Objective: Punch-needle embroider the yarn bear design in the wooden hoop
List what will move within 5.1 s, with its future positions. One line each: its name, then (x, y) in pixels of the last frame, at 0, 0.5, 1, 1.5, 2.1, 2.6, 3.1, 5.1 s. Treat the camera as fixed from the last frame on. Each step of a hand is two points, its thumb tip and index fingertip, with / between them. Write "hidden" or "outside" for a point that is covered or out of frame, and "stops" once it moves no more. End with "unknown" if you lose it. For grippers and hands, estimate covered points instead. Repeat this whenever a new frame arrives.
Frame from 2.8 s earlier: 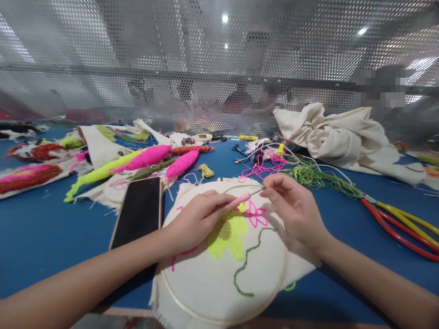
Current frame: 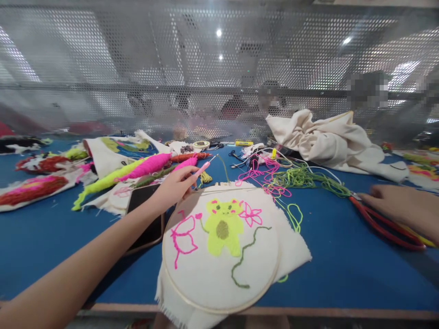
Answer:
red and yellow scissors: hidden hidden (339, 186) (263, 190) (281, 188) (271, 192) (259, 188) hidden
left hand: (204, 175)/(206, 174) (203, 178)/(201, 180) (196, 171)/(200, 173) (195, 171)/(200, 171) (197, 171)/(204, 171) (197, 172)/(204, 172) stops

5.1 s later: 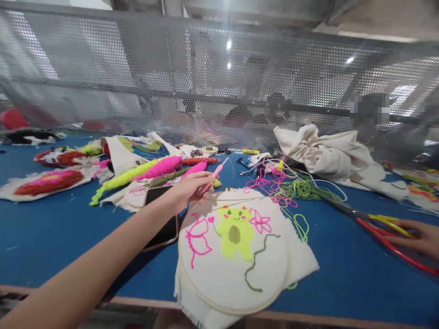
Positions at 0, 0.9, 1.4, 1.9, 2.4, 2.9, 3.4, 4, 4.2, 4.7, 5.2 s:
pink punch needle: (214, 175) (219, 179) (221, 180) (221, 179) (222, 181) (222, 180) (221, 178) (226, 195) (232, 199) (258, 179) (293, 165)
left hand: (216, 177)/(216, 182) (221, 178)/(226, 182) (222, 181)/(229, 182) (223, 181)/(229, 182) (224, 182)/(229, 183) (223, 182)/(229, 183) (222, 180)/(227, 182) (226, 195)/(234, 192) (226, 203)/(238, 200) (225, 198)/(236, 188) (228, 206)/(228, 201)

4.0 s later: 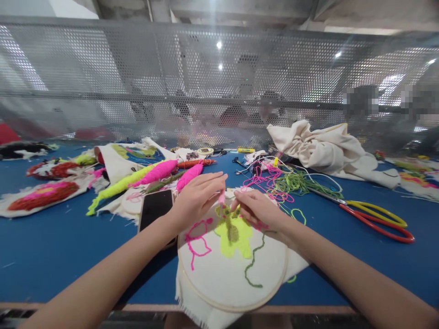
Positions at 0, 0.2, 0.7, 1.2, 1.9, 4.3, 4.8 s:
pink punch needle: (222, 196) (228, 199) (253, 177) (287, 161) (267, 223) (305, 273) (301, 280)
left hand: (222, 195)/(230, 192) (222, 203)/(234, 200) (222, 198)/(231, 188) (225, 206)/(226, 201) outside unknown
right hand: (235, 193)/(234, 211) (232, 200)/(233, 215) (254, 177)/(255, 181) (280, 156)/(284, 164) (255, 237)/(259, 238) (280, 286)/(277, 283) (271, 292)/(272, 294)

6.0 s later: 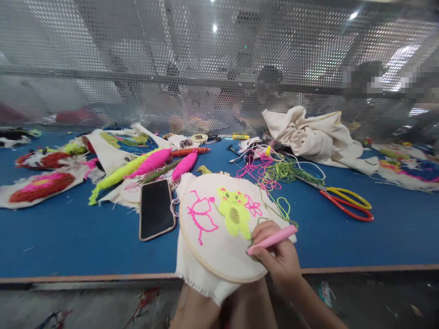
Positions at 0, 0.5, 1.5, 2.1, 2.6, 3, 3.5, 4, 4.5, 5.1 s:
pink punch needle: (273, 239) (273, 242) (271, 244) (272, 245) (258, 237) (237, 227) (243, 222) (249, 232) (267, 229) (251, 237)
left hand: (227, 273)/(222, 247) (224, 280)/(217, 249) (226, 280)/(212, 242) (232, 278)/(217, 240) (199, 269)/(199, 241) (209, 261)/(201, 254) (212, 263)/(204, 261) (210, 262)/(198, 273) (215, 265)/(206, 270) (214, 270)/(202, 289)
right hand: (251, 246)/(254, 247) (251, 248)/(253, 249) (248, 250)/(251, 249) (249, 250)/(251, 250) (238, 253)/(240, 250) (231, 246)/(235, 245) (234, 237)/(236, 245) (236, 248)/(236, 252) (250, 242)/(245, 245) (235, 255)/(235, 254)

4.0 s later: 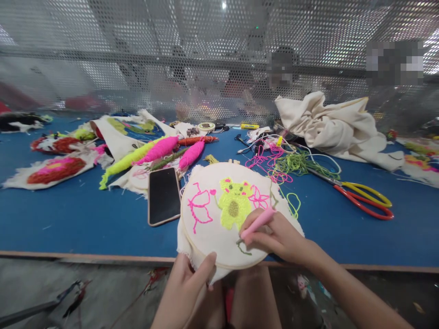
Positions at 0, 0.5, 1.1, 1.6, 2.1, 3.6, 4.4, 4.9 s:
pink punch needle: (258, 223) (278, 222) (261, 229) (269, 221) (274, 219) (268, 218) (267, 219) (271, 218)
wooden hoop with embroidered bear fabric: (228, 215) (233, 211) (232, 212) (234, 212) (234, 213) (236, 210) stops
left hand: (218, 250)/(205, 260) (223, 254)/(213, 257) (221, 259)/(209, 275) (225, 250)/(211, 258) (222, 248)/(208, 260) (223, 253)/(208, 267) (221, 250)/(210, 262) (219, 246)/(210, 257)
right hand: (244, 238)/(244, 242) (260, 234)/(253, 236) (244, 245)/(243, 244) (254, 233)/(250, 234) (257, 229)/(253, 227) (249, 231)/(244, 235) (246, 231)/(240, 233) (252, 229)/(244, 229)

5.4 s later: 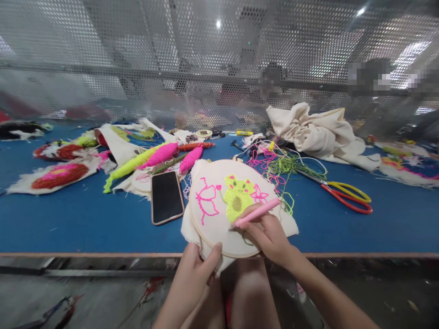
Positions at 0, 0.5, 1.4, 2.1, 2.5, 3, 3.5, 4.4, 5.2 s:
pink punch needle: (257, 213) (252, 216) (251, 209) (244, 214) (248, 210) (235, 206) (223, 206) (251, 243) (261, 250)
left hand: (221, 244)/(208, 258) (219, 243)/(206, 259) (221, 243)/(207, 256) (222, 244)/(212, 253) (223, 246)/(212, 257) (223, 243)/(214, 256) (224, 244)/(211, 260) (224, 249)/(217, 253) (225, 251)/(218, 264)
right hand: (241, 223)/(235, 225) (236, 227)/(233, 225) (235, 220)/(233, 218) (227, 227)/(224, 226) (231, 220)/(226, 220) (221, 223)/(223, 221) (221, 225)/(221, 226) (233, 242)/(230, 232) (239, 245)/(243, 238)

